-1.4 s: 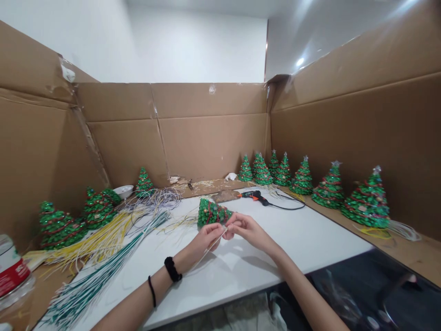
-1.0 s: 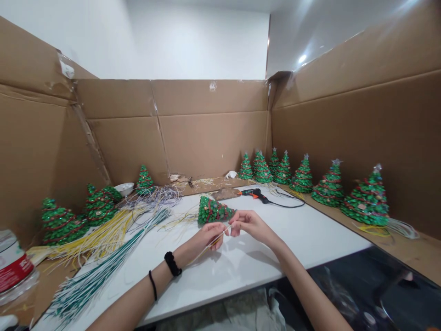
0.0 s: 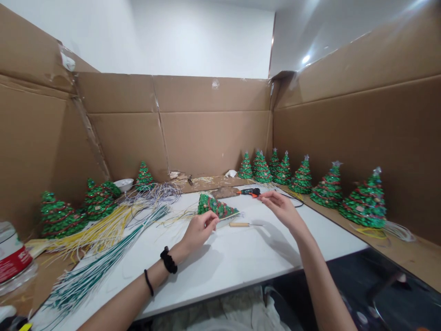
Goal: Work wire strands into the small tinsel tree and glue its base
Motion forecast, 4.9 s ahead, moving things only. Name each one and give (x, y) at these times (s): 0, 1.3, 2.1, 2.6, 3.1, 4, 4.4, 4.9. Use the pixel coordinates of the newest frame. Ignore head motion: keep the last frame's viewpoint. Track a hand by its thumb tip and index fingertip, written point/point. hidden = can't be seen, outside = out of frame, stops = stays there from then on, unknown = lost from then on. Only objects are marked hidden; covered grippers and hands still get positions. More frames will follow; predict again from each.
white and yellow wire strands: (225, 219) (221, 219) (220, 221) (213, 208) (215, 210) (215, 210) hidden hidden
left hand: (217, 219)/(217, 226) (215, 219)/(215, 231) (214, 217)/(213, 232) (194, 207)/(196, 218) (198, 207)/(203, 209) (203, 209)/(199, 215) (204, 207)/(199, 217) (202, 205)/(201, 217)
right hand: (261, 197)/(260, 198) (226, 221)/(224, 225) (226, 221)/(224, 226) (218, 208)/(217, 211) (219, 211)/(217, 212) (218, 210)/(217, 211) (221, 209)/(216, 207) (218, 212)/(214, 210)

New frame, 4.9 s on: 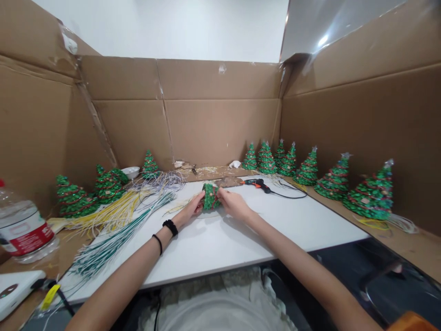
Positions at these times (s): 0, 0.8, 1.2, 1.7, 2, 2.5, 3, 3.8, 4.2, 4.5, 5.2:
white and yellow wire strands: hidden hidden (226, 199) (225, 197) (225, 196) (184, 220) (196, 222) (199, 220) (197, 219) (194, 218) (193, 219)
left hand: (206, 191)/(205, 202) (210, 193)/(206, 203) (210, 192)/(206, 203) (206, 198)/(211, 204) stops
right hand: (221, 199)/(217, 197) (225, 199)/(219, 197) (228, 198)/(230, 203) (224, 199)/(223, 201) (230, 197)/(229, 200) (224, 198)/(223, 201) (224, 200)/(221, 202) (229, 196)/(227, 200) (225, 196)/(223, 200) (231, 195)/(230, 197) (224, 196)/(225, 198)

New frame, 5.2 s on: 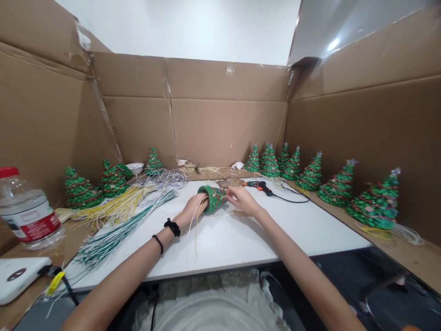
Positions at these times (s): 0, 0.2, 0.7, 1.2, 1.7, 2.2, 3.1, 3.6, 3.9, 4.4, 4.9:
black and orange hot glue gun: (258, 185) (258, 185) (258, 185) (258, 185) (258, 185) (258, 182) (235, 177) stops
left hand: (208, 199)/(212, 202) (211, 197)/(214, 202) (213, 198)/(214, 202) (217, 196)/(219, 199) (214, 198)/(216, 201) stops
right hand: (227, 196)/(227, 198) (222, 198)/(223, 201) (224, 197)/(222, 199) (224, 196)/(223, 198) (253, 172)/(251, 173) (256, 186)/(265, 185) (237, 185)/(237, 178) stops

